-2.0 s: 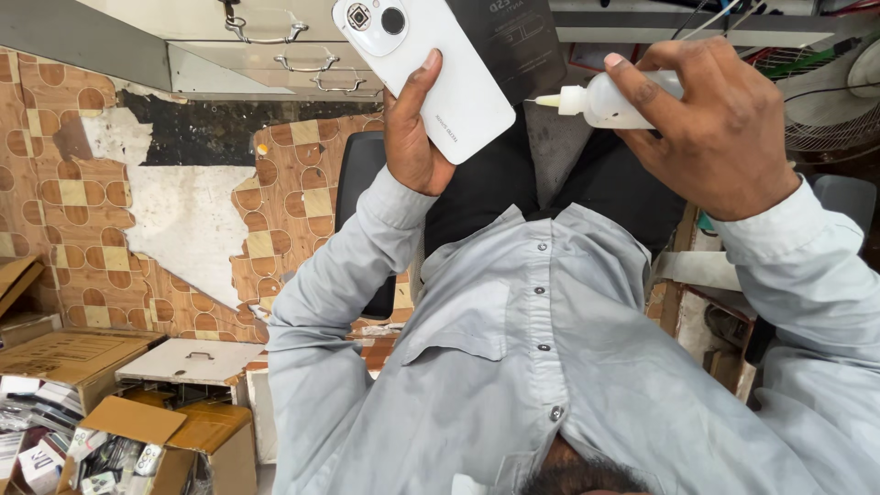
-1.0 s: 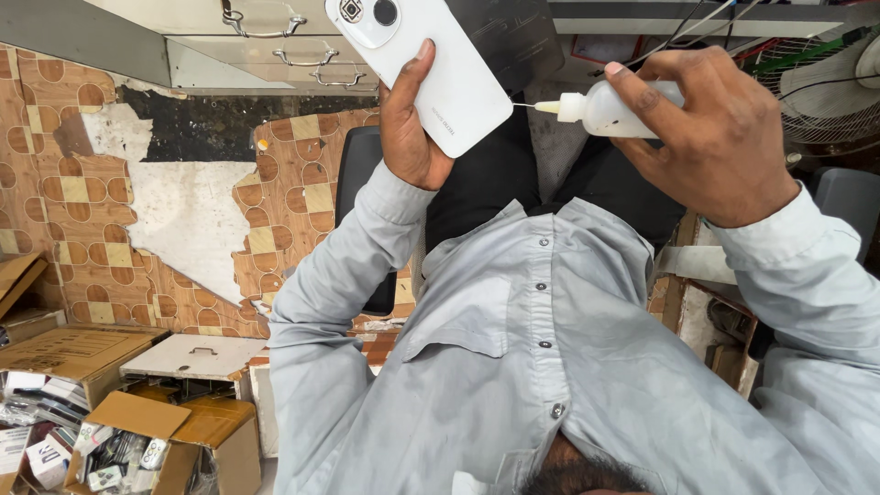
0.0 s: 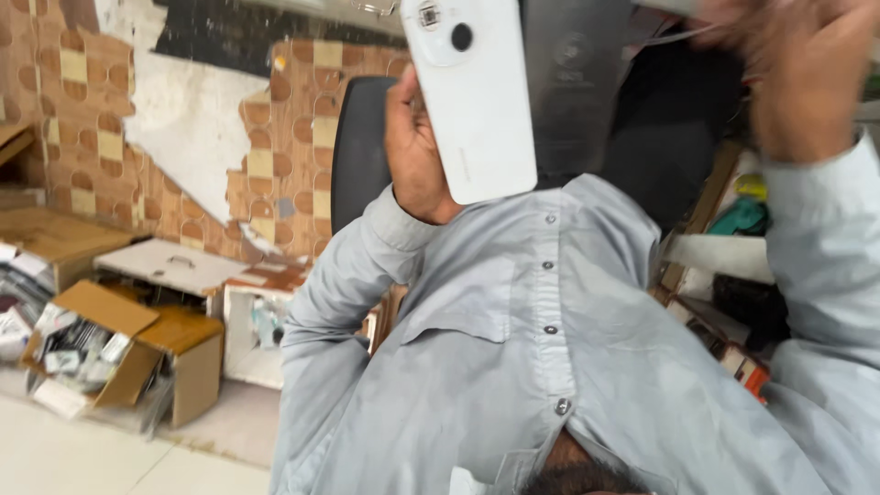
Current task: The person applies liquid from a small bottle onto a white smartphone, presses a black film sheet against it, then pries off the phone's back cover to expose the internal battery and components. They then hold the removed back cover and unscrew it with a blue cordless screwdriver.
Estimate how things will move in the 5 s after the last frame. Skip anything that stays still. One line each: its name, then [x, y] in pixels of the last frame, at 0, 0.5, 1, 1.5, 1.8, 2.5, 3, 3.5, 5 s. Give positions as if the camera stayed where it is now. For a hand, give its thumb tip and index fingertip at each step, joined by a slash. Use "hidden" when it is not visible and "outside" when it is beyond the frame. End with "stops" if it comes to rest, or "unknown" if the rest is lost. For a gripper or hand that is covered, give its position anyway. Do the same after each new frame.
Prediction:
white smartphone: [473, 91] [482, 209] [495, 244] [496, 262] [470, 253] [508, 244] [472, 238] [522, 240] [501, 223]
black film sheet: [573, 76] [590, 212] [616, 312] [644, 361] [662, 334] [650, 328] [673, 335] [677, 306] [665, 256]
white phone back cover: [473, 91] [482, 209] [495, 244] [496, 262] [470, 253] [508, 244] [472, 238] [522, 240] [501, 223]
left hand: [408, 71]/[482, 62] [423, 194]/[509, 189] [428, 219]/[523, 231] [421, 242]/[523, 246] [397, 240]/[511, 232] [431, 213]/[535, 213] [395, 227]/[509, 213] [458, 198]/[557, 213] [424, 192]/[539, 190]
right hand: outside [543, 266]/[526, 244] [540, 329]/[541, 317] [543, 330]/[553, 337] [542, 307]/[561, 326] [542, 314]/[556, 332] [546, 291]/[553, 318] [554, 324]/[578, 351] [571, 288]/[574, 281]

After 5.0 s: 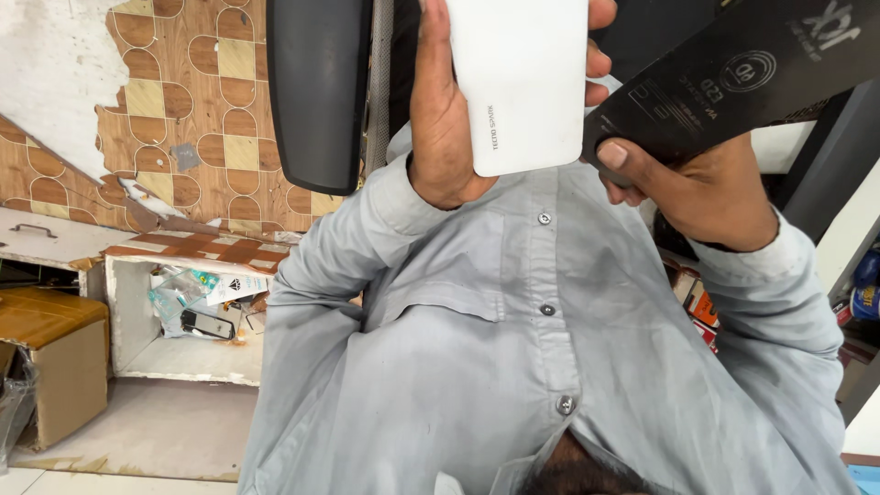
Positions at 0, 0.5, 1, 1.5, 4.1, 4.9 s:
white smartphone: [520, 55] [534, 59] [523, 60] [482, 54] [579, 38] [568, 98]
black film sheet: [736, 76] [725, 72] [744, 158] [755, 148] outside outside
white phone back cover: [520, 55] [534, 59] [523, 60] [482, 54] [579, 38] [568, 98]
left hand: [414, 4]/[573, 1] [434, 3]/[591, 11] [412, 12]/[571, 11] [365, 71]/[528, 5] outside outside/[617, 25]
right hand: [604, 145]/[599, 145] [610, 150]/[593, 141] [601, 146]/[589, 162] [606, 109]/[591, 152] outside outside

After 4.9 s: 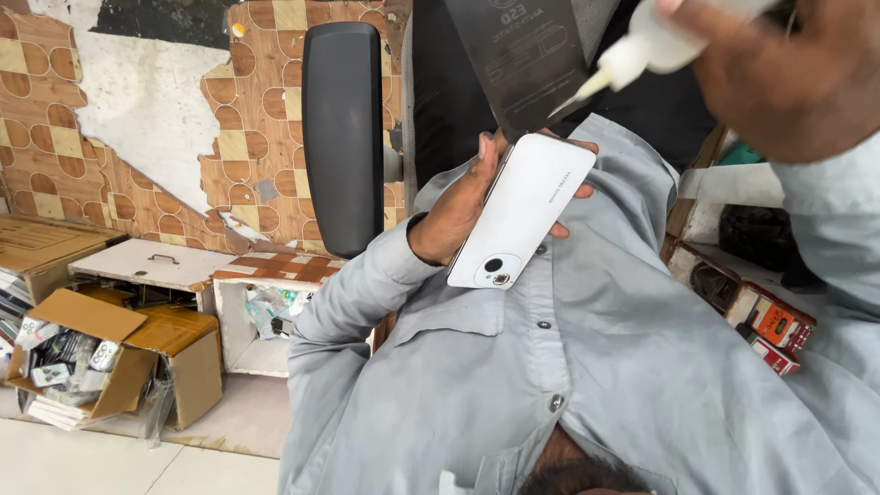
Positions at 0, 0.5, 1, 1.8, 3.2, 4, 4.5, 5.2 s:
white smartphone: [523, 210] [509, 227] [510, 220] [471, 307] [460, 319] [464, 310] [470, 301] [478, 299]
black film sheet: [520, 44] [496, 41] [532, 46] [607, 287] [612, 340] [590, 391] [691, 215] [656, 221]
white phone back cover: [523, 210] [509, 227] [510, 220] [471, 309] [460, 324] [464, 318] [473, 309] [483, 304]
left hand: [477, 137]/[565, 143] [469, 141]/[561, 150] [485, 140]/[577, 159] [514, 298]/[528, 302] [509, 310]/[526, 285] [511, 298]/[522, 274] [506, 295]/[518, 241] [508, 300]/[522, 262]

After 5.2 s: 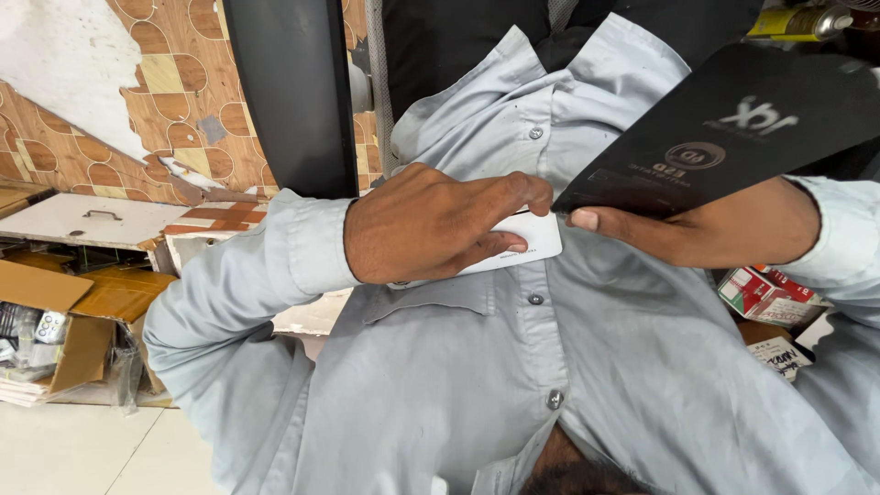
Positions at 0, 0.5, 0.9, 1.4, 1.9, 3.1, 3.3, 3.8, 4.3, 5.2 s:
white smartphone: [481, 250] [483, 252] [484, 253] [471, 252] [465, 259] [453, 267] [447, 262] [539, 201] [552, 205] [490, 215]
black film sheet: [715, 138] [715, 136] [686, 143] [646, 140] [598, 213] [583, 237] [605, 191] [818, 84] [801, 77] [607, 134]
white phone back cover: [488, 257] [487, 259] [488, 260] [471, 258] [465, 264] [454, 273] [448, 273] [539, 208] [560, 208] [497, 215]
left hand: [520, 251]/[536, 201] [521, 252]/[530, 203] [520, 251]/[529, 203] [544, 233]/[537, 177] [553, 218]/[535, 202] [531, 243]/[527, 207] [527, 257]/[519, 197] [583, 185]/[520, 106] [577, 243]/[521, 162] [505, 253]/[485, 171]
right hand: [587, 231]/[591, 217] [582, 234]/[599, 220] [572, 239]/[581, 218] [575, 229]/[585, 215] [547, 222]/[556, 218] [544, 251]/[538, 227] [541, 255]/[532, 238] [647, 143]/[631, 140] [624, 164]/[634, 143] [550, 196]/[547, 193]

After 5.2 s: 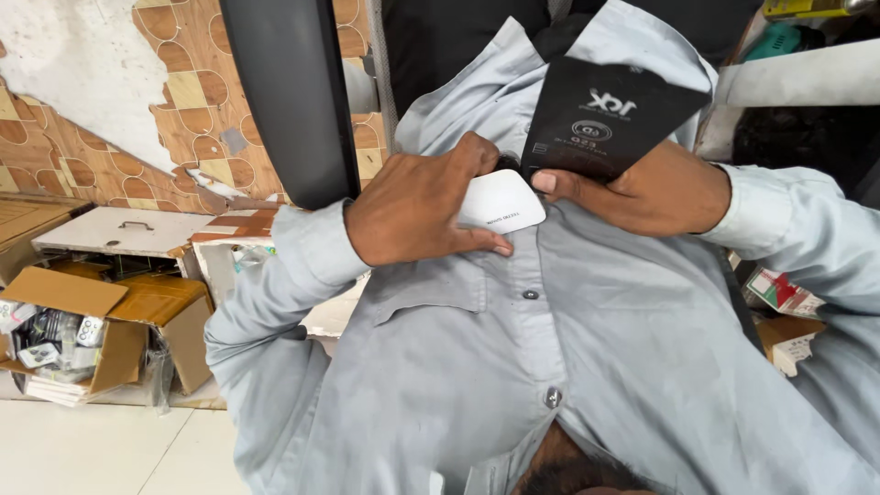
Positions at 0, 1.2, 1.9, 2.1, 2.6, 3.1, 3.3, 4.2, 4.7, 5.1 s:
white smartphone: [488, 209] [491, 207] [494, 203] [497, 205] [496, 201] [474, 177] [496, 142] [493, 180] [494, 178] [494, 152]
black film sheet: [605, 121] [597, 216] [612, 213] [617, 202] [604, 205] [660, 141] [733, 19] [723, 122] [713, 173] [651, 193]
white phone back cover: [495, 209] [495, 208] [501, 204] [503, 206] [502, 203] [474, 177] [496, 148] [495, 195] [495, 197] [497, 209]
left hand: [504, 247]/[481, 164] [516, 245]/[483, 174] [520, 244]/[485, 174] [519, 242]/[486, 172] [521, 239]/[485, 170] [512, 182]/[452, 128] [497, 119]/[452, 92] [512, 168]/[493, 137] [506, 170]/[492, 150] [511, 185]/[493, 165]
right hand: [548, 187]/[546, 186] [581, 220]/[586, 201] [560, 216]/[549, 197] [559, 220]/[556, 204] [570, 217]/[558, 198] [554, 172]/[574, 186] [577, 78]/[591, 113] [553, 137]/[586, 164] [556, 162]/[591, 189] [562, 188]/[567, 177]

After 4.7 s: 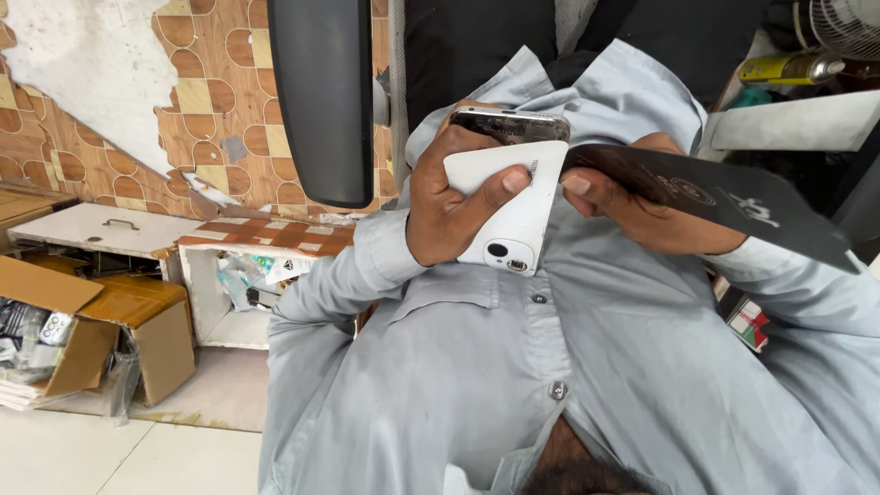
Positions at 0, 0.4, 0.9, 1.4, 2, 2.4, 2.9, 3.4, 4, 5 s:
white smartphone: [506, 186] [508, 161] [506, 181] [529, 186] [523, 182] [528, 191] [525, 186] [520, 191] [503, 228] [492, 241]
black film sheet: [708, 197] [652, 210] [721, 237] [731, 224] [675, 295] [672, 310] [667, 312] [646, 320] [668, 330] [659, 338]
white phone back cover: [506, 203] [506, 215] [506, 232] [530, 246] [526, 246] [530, 262] [526, 274] [516, 276] [495, 313] [478, 306]
left hand: [519, 178]/[506, 159] [522, 193]/[505, 174] [528, 237]/[519, 205] [532, 237]/[535, 218] [531, 241]/[536, 219] [534, 253]/[541, 229] [524, 268]/[537, 243] [527, 264]/[532, 246] [515, 273]/[512, 267] [503, 261]/[490, 247]
right hand: [563, 177]/[593, 208] [569, 200]/[572, 193] [569, 224]/[560, 210] [595, 216]/[599, 203] [586, 219]/[579, 205] [587, 238]/[575, 215] [579, 237]/[570, 221] [574, 255]/[556, 229] [577, 267]/[562, 245] [568, 271]/[556, 249]

